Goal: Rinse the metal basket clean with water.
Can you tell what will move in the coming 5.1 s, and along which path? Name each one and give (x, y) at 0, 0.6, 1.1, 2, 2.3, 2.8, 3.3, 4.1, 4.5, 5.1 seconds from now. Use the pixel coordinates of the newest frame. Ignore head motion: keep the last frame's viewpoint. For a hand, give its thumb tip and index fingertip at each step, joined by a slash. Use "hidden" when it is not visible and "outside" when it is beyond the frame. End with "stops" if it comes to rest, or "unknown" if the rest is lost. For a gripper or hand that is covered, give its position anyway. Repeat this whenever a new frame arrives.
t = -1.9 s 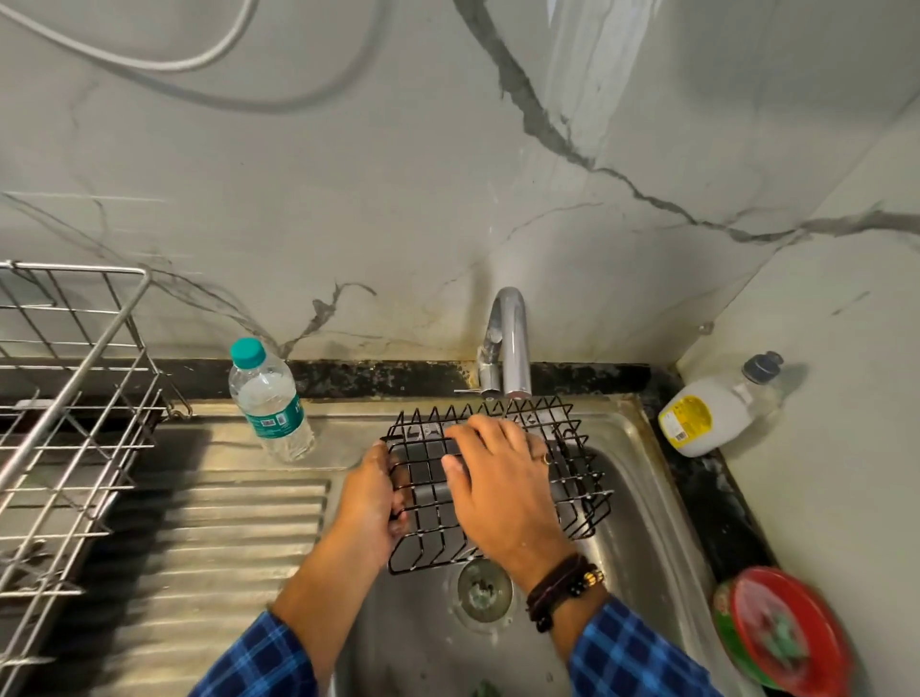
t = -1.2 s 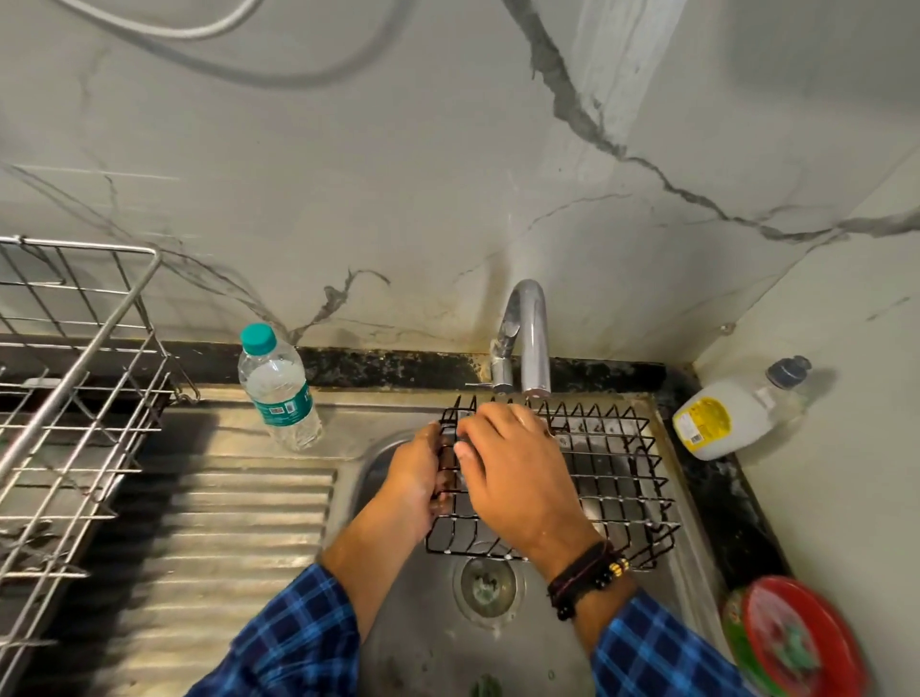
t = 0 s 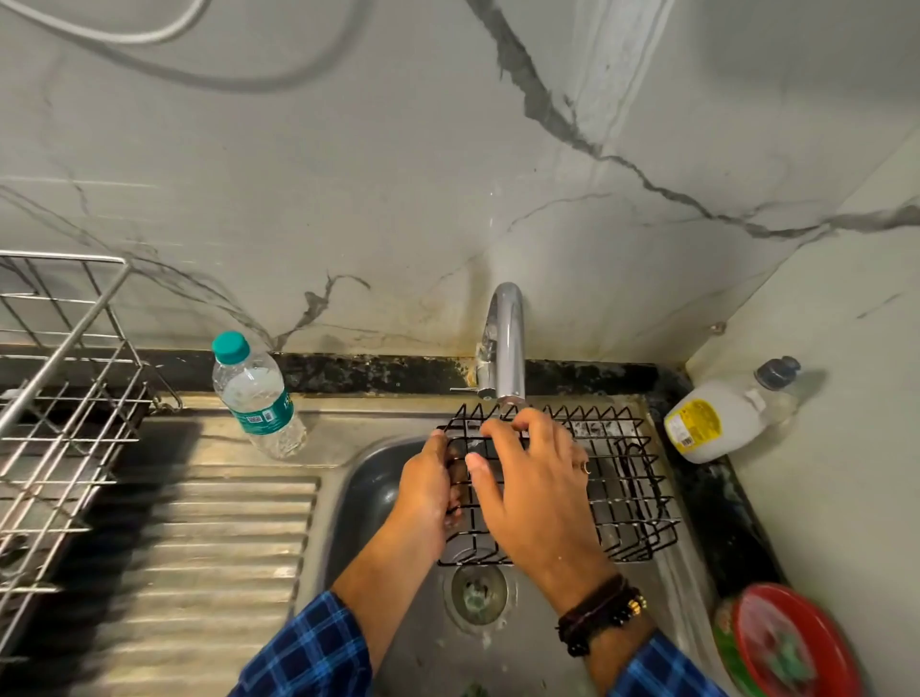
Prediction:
black wire basket: (558, 484) (476, 484) (424, 512) (452, 476) (471, 491) (474, 469) (478, 503) (430, 524) (433, 529) (462, 472)
left hand: (440, 433)/(463, 461) (361, 439)/(377, 468) (307, 462)/(315, 485) (337, 432)/(348, 461) (360, 440)/(375, 465) (355, 434)/(373, 451) (362, 462)/(382, 489) (305, 476)/(312, 503) (306, 478)/(322, 505) (346, 437)/(373, 455)
right hand: (476, 455)/(486, 428) (523, 450)/(523, 421) (451, 465)/(448, 447) (466, 412)/(476, 404) (466, 449)/(460, 437) (507, 424)/(523, 393) (553, 465)/(575, 441) (514, 455)/(494, 446) (509, 440)/(493, 445) (446, 472)/(456, 418)

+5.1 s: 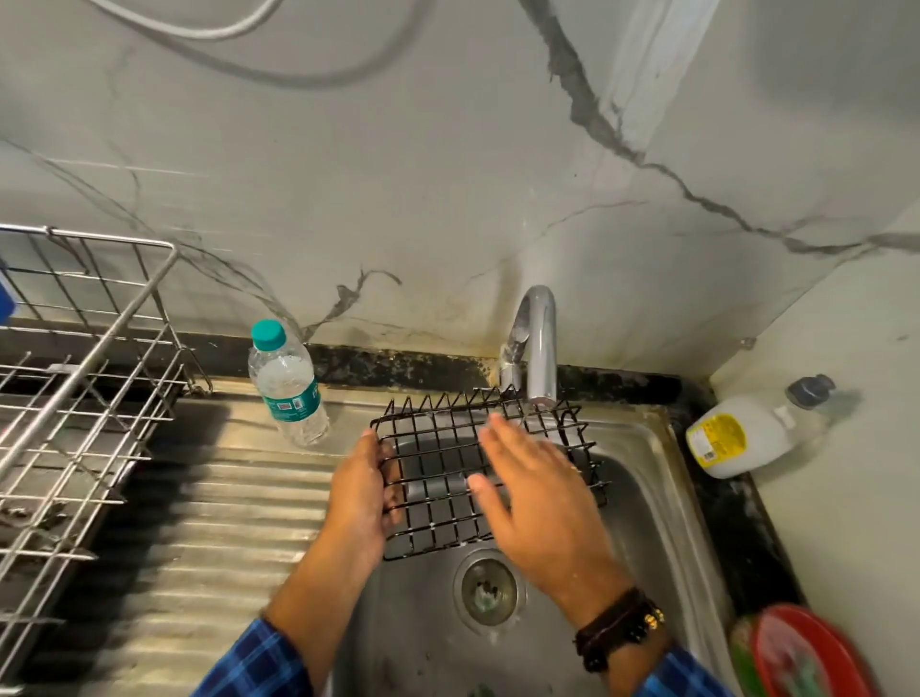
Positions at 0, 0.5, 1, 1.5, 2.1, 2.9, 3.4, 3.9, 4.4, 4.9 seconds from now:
black wire basket: (486, 471) (511, 469) (493, 472) (488, 492) (513, 457) (514, 453) (514, 448) (524, 456) (534, 453) (566, 491)
left hand: (372, 430)/(398, 449) (397, 417)/(411, 443) (376, 428)/(394, 451) (373, 464)/(382, 482) (435, 446)/(406, 424) (401, 406)/(419, 434) (406, 399)/(429, 434) (418, 412)/(442, 438) (431, 490)/(446, 498) (475, 530)/(478, 556)
right hand: (472, 470)/(482, 418) (480, 453)/(501, 456) (435, 496)/(440, 430) (574, 478)/(574, 456) (580, 441)/(594, 442) (537, 421)/(546, 406) (549, 452)/(558, 404) (507, 450)/(507, 397) (501, 465)/(515, 411) (514, 498)/(503, 498)

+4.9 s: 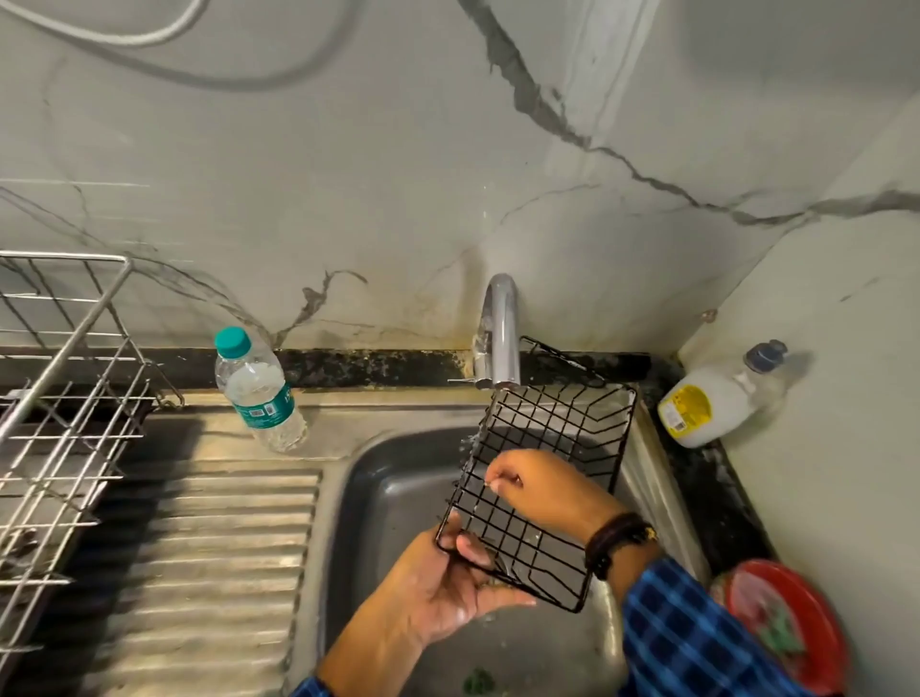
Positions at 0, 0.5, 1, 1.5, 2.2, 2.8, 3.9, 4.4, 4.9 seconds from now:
black wire basket: (542, 471) (504, 490) (500, 514) (493, 526) (482, 530) (510, 524) (467, 504) (458, 507) (487, 505)
left hand: (456, 517)/(459, 542) (460, 566)/(479, 569) (440, 577)/(435, 581) (431, 618)/(457, 625) (426, 475)/(450, 529) (429, 468)/(447, 527) (412, 446)/(419, 502) (400, 466)/(410, 514) (404, 448)/(420, 504)
right hand: (493, 483)/(483, 484) (471, 512)/(462, 432) (559, 490)/(607, 480) (560, 489)/(546, 479) (485, 481)/(476, 447) (450, 442)/(440, 451) (516, 480)/(522, 420) (532, 404)/(516, 406) (555, 388)/(529, 406)

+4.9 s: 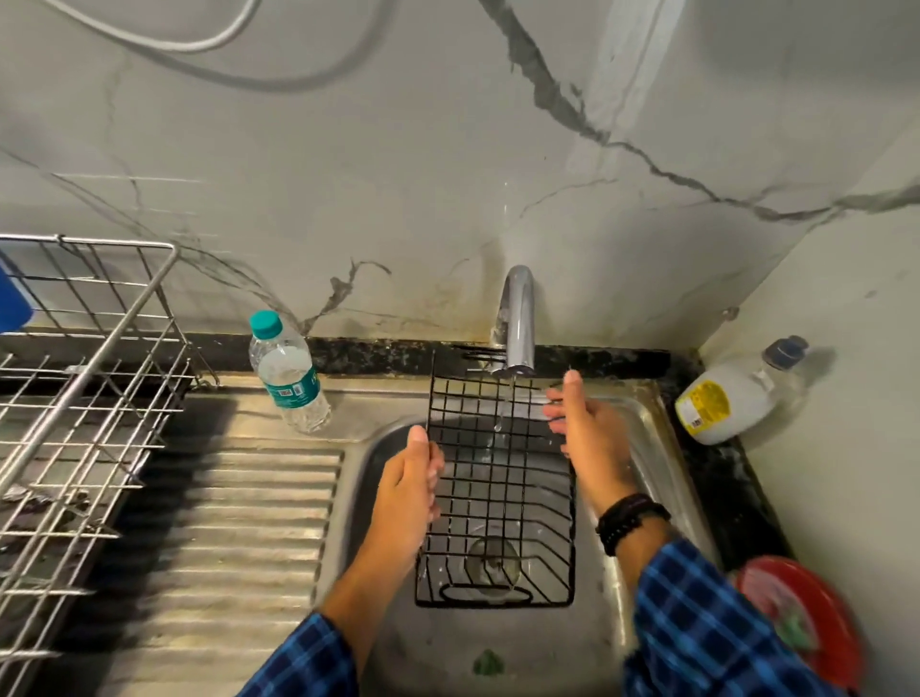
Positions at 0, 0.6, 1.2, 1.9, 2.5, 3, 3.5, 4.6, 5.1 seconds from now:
black wire basket: (499, 486) (484, 451) (489, 482) (425, 443) (423, 473) (436, 481) (469, 495) (491, 516) (530, 550)
left hand: (422, 427)/(435, 480) (427, 429)/(443, 451) (414, 399)/(416, 440) (308, 408)/(309, 384) (309, 450)/(309, 442) (328, 496)/(331, 488) (462, 434)/(455, 384) (426, 431)/(428, 411) (505, 410)/(472, 413)
right hand: (569, 376)/(543, 395) (552, 480)/(542, 459) (553, 471)/(546, 488) (509, 415)/(487, 393) (515, 423)/(502, 402) (520, 455)/(516, 449) (526, 453)/(520, 443) (544, 502)/(567, 454) (568, 531)/(564, 485)

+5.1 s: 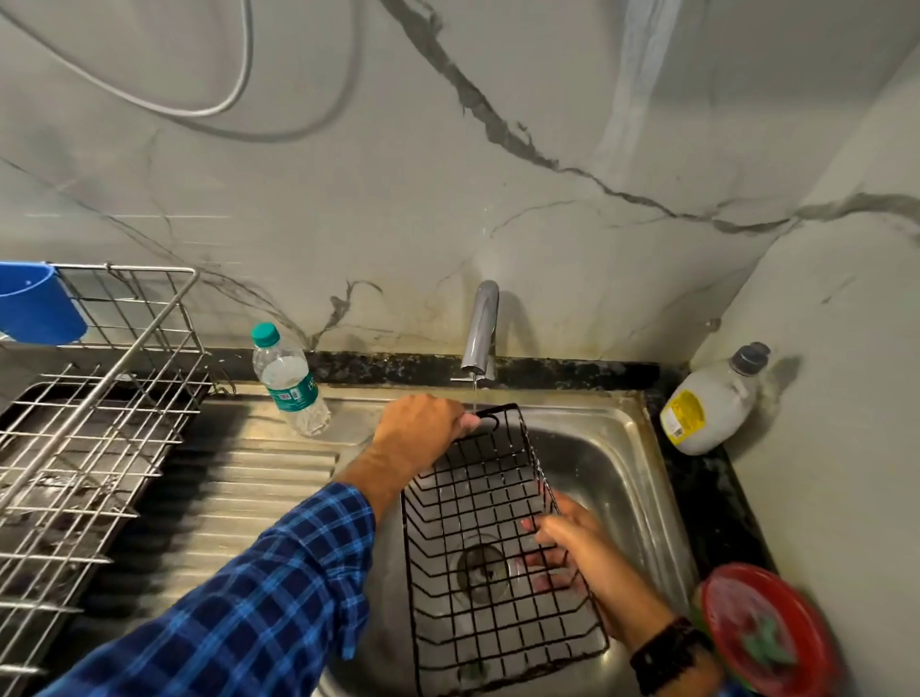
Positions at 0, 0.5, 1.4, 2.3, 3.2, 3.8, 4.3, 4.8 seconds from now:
black wire basket: (496, 546) (503, 535) (524, 502) (516, 497) (534, 453) (557, 475) (546, 481) (521, 491)
left hand: (476, 413)/(450, 418) (463, 425)/(478, 419) (415, 464)/(418, 460) (476, 437)/(469, 464) (425, 454)/(444, 439) (463, 448)/(476, 448) (470, 425)/(493, 426) (500, 424)/(497, 435)
right hand: (528, 527)/(534, 487) (538, 516)/(531, 487) (606, 523)/(607, 503) (586, 424)/(591, 429) (624, 383)/(627, 393) (644, 459)/(648, 455) (670, 452)/(662, 445) (617, 434)/(614, 421)

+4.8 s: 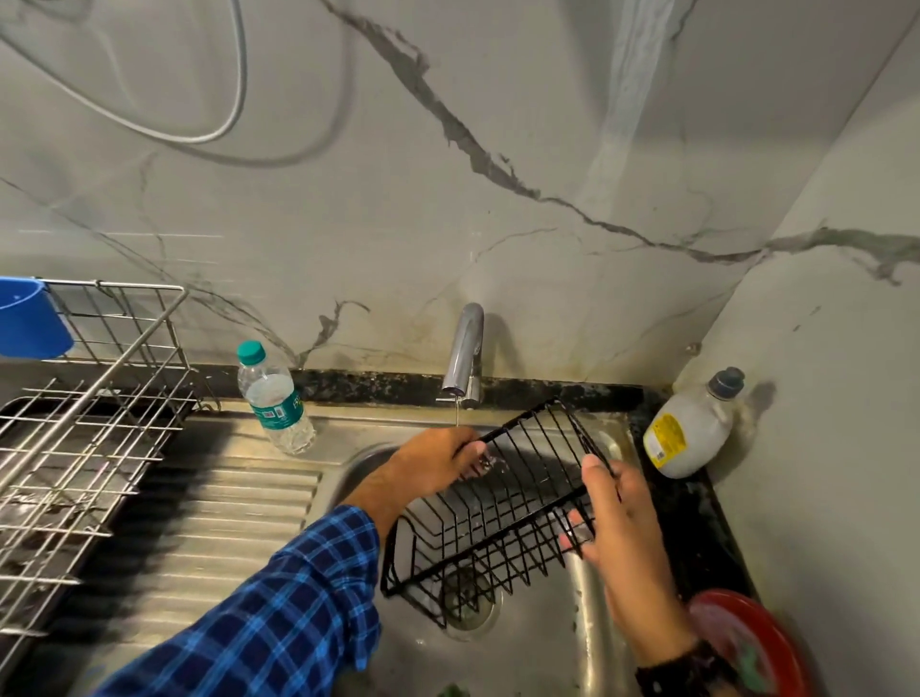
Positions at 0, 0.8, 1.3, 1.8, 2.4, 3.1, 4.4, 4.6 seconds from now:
black wire basket: (500, 513) (486, 495) (488, 484) (485, 488) (463, 503) (471, 497) (442, 472) (439, 477)
left hand: (483, 446)/(480, 456) (457, 438)/(469, 467) (424, 440)/(432, 472) (450, 447)/(454, 486) (452, 519)/(435, 474) (447, 489)/(423, 506) (441, 536)/(405, 511) (433, 529)/(398, 512)
right hand: (592, 457)/(592, 444) (455, 438)/(445, 440) (452, 490)/(445, 516) (482, 398)/(468, 392) (535, 411)/(503, 406) (554, 437)/(545, 440) (516, 418)/(540, 404) (524, 443)/(527, 409)

